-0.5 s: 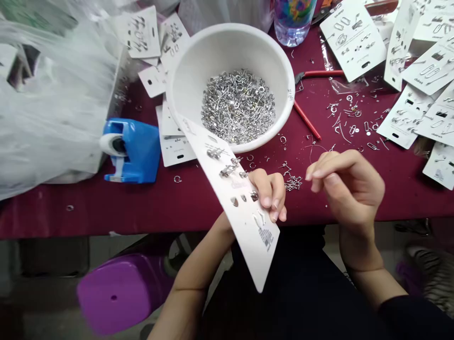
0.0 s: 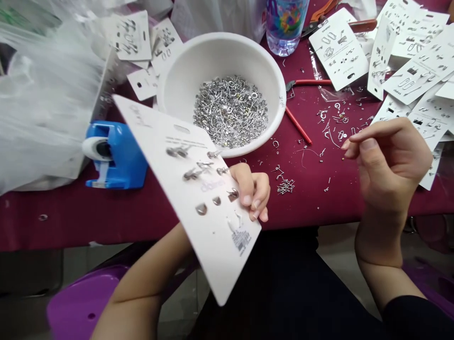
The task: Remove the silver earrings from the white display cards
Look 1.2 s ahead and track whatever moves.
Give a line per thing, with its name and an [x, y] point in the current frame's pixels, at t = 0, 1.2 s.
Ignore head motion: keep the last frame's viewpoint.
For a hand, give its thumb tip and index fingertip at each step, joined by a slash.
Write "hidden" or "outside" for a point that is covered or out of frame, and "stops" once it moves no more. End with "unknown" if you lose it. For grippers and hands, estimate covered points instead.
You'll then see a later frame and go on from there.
white earring display card: [202, 189] [229, 165]
left hand: [243, 200]/[233, 205] [236, 182]/[237, 182]
right hand: [360, 137]/[353, 141] [268, 148]/[269, 151]

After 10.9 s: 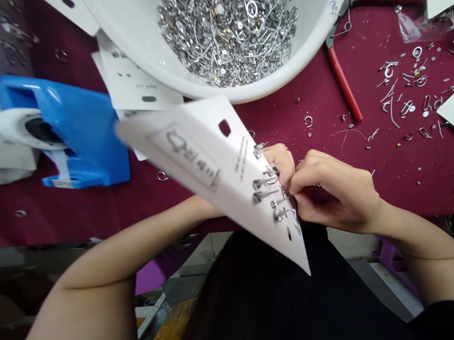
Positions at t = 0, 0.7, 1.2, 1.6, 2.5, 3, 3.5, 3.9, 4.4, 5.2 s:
white earring display card: hidden [271, 101] [330, 52] hidden [357, 62] [277, 226] [239, 257] [231, 269] [228, 271] [386, 9]
right hand: [293, 188]/[293, 204] [338, 225]/[296, 191] [341, 151]/[334, 131] unknown

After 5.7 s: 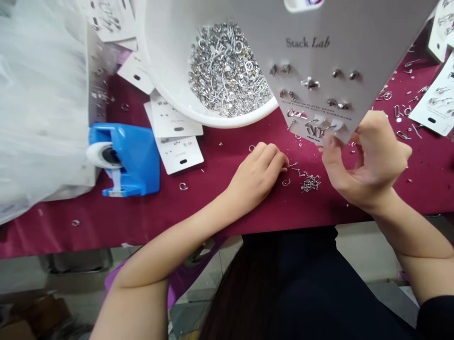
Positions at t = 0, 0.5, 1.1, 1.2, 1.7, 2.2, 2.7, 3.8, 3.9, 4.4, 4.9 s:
white earring display card: [316, 64] [314, 55] [282, 98] [277, 104] [267, 115] [270, 112] [292, 105] outside outside outside outside
left hand: [285, 164]/[284, 167] [277, 163]/[286, 164] [285, 170]/[285, 170] [288, 173]/[285, 173] [287, 174]/[282, 171] [284, 176]/[276, 166] [279, 172]/[274, 162] [385, 111]/[385, 113] [394, 101]/[394, 104] [415, 104]/[421, 112] [378, 200]/[384, 206]
right hand: [328, 138]/[314, 132] [319, 139]/[316, 132] [298, 166]/[287, 155] [295, 169]/[285, 159] [291, 174]/[274, 166] [286, 181]/[268, 163] [295, 169]/[282, 156] outside outside outside [415, 220]/[374, 194]

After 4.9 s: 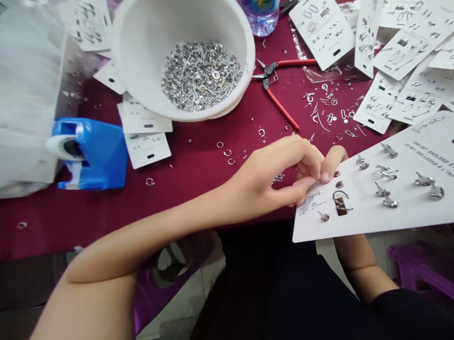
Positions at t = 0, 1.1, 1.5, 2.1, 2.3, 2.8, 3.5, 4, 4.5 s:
white earring display card: [390, 179] [271, 109] [292, 103] [295, 107] [301, 117] [311, 120] [428, 170] [451, 180] [449, 176]
left hand: [309, 175]/[314, 180] [273, 171]/[262, 175] [266, 146]/[261, 146] [266, 151]/[266, 143] [265, 153]/[265, 145] [267, 154]/[269, 151] [293, 130]/[298, 133] [318, 95]/[316, 91] [336, 100]/[337, 100]
right hand: [328, 185]/[315, 176] [264, 175]/[270, 161] [280, 166]/[290, 156] [292, 167]/[291, 153] [293, 167]/[290, 159] [291, 166]/[291, 152] [386, 171]/[379, 164] [412, 178]/[391, 171] [399, 179]/[387, 172]

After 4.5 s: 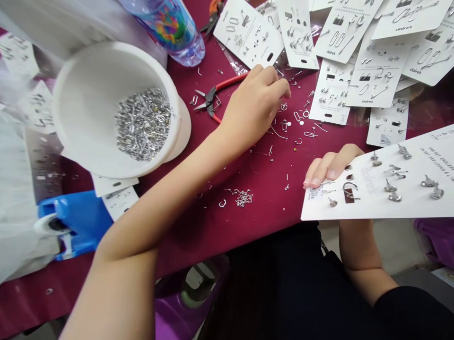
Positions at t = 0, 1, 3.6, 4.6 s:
white earring display card: [394, 178] [375, 175] [235, 233] [234, 248]
left hand: [284, 103]/[286, 102] [279, 101]/[274, 99] [219, 215]/[220, 221] [223, 215]/[222, 217]
right hand: [349, 185]/[333, 181] [348, 198]/[320, 179] [218, 217]/[228, 213] [205, 225]/[229, 222]

